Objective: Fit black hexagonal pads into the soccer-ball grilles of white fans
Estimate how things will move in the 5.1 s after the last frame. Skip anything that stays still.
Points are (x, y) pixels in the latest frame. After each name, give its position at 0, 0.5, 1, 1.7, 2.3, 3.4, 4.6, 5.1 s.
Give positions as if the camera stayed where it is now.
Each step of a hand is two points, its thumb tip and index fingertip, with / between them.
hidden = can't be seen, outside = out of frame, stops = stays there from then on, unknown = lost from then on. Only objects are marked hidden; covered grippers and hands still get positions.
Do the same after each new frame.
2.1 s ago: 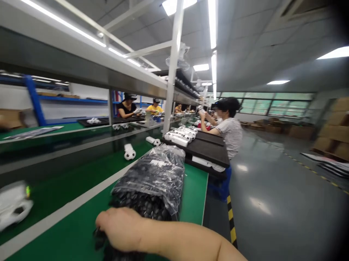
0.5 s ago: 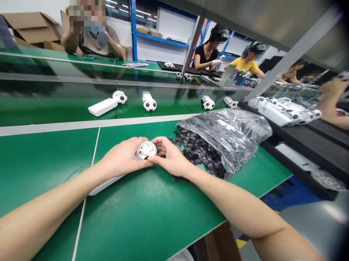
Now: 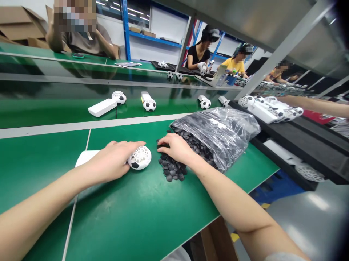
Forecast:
white soccer-ball handheld fan: (125, 157) (125, 152) (125, 152) (126, 150) (133, 153) (135, 151) stops
black hexagonal pad: (135, 165) (131, 160) (130, 159) (129, 157) hidden hidden hidden hidden
black hexagonal pad: hidden (157, 144) (143, 161) (143, 158) (137, 168) (127, 166) hidden hidden
black hexagonal pad: hidden hidden hidden hidden (157, 146) (151, 152) (141, 163) (140, 164)
left hand: (126, 161)/(145, 144) (128, 160)/(145, 142) (148, 166)/(143, 144) (148, 162)/(143, 146) (141, 172)/(147, 151) (133, 170)/(149, 151) (144, 167)/(147, 155) (145, 170)/(146, 154)
right hand: (159, 148)/(158, 146) (159, 145)/(154, 146) (147, 160)/(146, 161) (142, 159)/(148, 155) (162, 144)/(161, 146) (154, 153)/(149, 152) (141, 163)/(148, 161) (161, 146)/(160, 144)

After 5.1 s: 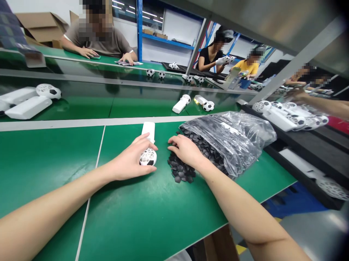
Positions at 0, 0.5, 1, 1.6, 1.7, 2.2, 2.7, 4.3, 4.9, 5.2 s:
white soccer-ball handheld fan: (148, 149) (148, 146) (149, 145) (151, 148) (151, 148) (151, 148) (149, 149) (156, 98) stops
white soccer-ball handheld fan: (14, 99) (14, 99) (14, 99) (14, 99) (14, 99) (14, 99) (14, 99) (127, 152) (141, 149) (141, 150)
black hexagonal pad: (151, 162) (145, 158) (143, 158) (140, 160) (140, 160) hidden hidden hidden hidden hidden
black hexagonal pad: hidden hidden hidden hidden (164, 147) (151, 156) (151, 158) hidden hidden hidden
black hexagonal pad: hidden hidden hidden hidden hidden hidden hidden hidden (158, 150) (145, 156)
left hand: (154, 168)/(156, 153) (149, 164)/(151, 146) (151, 163)/(153, 146) (145, 164)/(155, 148) (145, 165)/(155, 148) (155, 161)/(154, 149) (150, 161)/(153, 151) (129, 166)/(131, 149) (157, 158)/(153, 133) (157, 163)/(154, 135)
right hand: (170, 147)/(169, 145) (176, 149)/(176, 146) (175, 151)/(171, 147) (173, 146)/(169, 145) (168, 148)/(163, 147) (153, 155)/(151, 157) (149, 158)/(155, 156) (181, 145)/(175, 143) (162, 151)/(158, 151) (152, 155)/(147, 157)

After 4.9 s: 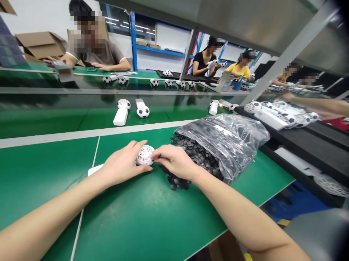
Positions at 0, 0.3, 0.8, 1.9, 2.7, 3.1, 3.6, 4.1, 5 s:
white soccer-ball handheld fan: (133, 159) (131, 160) (131, 163) (133, 156) (132, 155) (132, 155) (131, 154) (138, 155) (140, 156)
black hexagonal pad: (152, 158) (139, 165) (145, 165) (137, 164) (135, 163) (135, 163) hidden hidden hidden
black hexagonal pad: hidden hidden hidden hidden hidden (145, 166) (146, 164) (143, 167) (137, 167)
left hand: (152, 166)/(147, 141) (152, 171)/(149, 143) (151, 169)/(149, 148) (131, 159)/(150, 147) (152, 174)/(151, 147) (151, 172)/(150, 153) (151, 167)/(150, 151) (152, 175)/(154, 151) (143, 175)/(155, 153)
right hand: (156, 159)/(151, 159) (146, 164)/(140, 166) (146, 165)/(145, 147) (171, 152)/(169, 155) (146, 167)/(141, 169) (145, 169)/(147, 152) (145, 165)/(145, 148) (163, 152)/(161, 150) (159, 156)/(153, 156)

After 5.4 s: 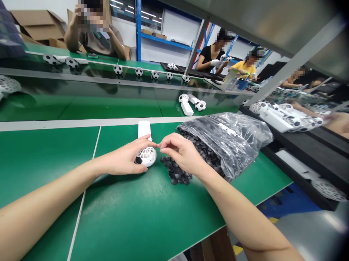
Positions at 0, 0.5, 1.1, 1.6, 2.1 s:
black hexagonal pad: hidden (152, 158) (151, 159) (149, 159) (137, 156)
left hand: (145, 167)/(157, 147) (155, 164)/(158, 150) (152, 164)/(157, 151) (158, 163)/(153, 148) (143, 162)/(152, 143)
right hand: (162, 149)/(162, 150) (153, 158)/(155, 158) (177, 135)/(177, 133) (173, 140)/(172, 141) (156, 154)/(155, 155)

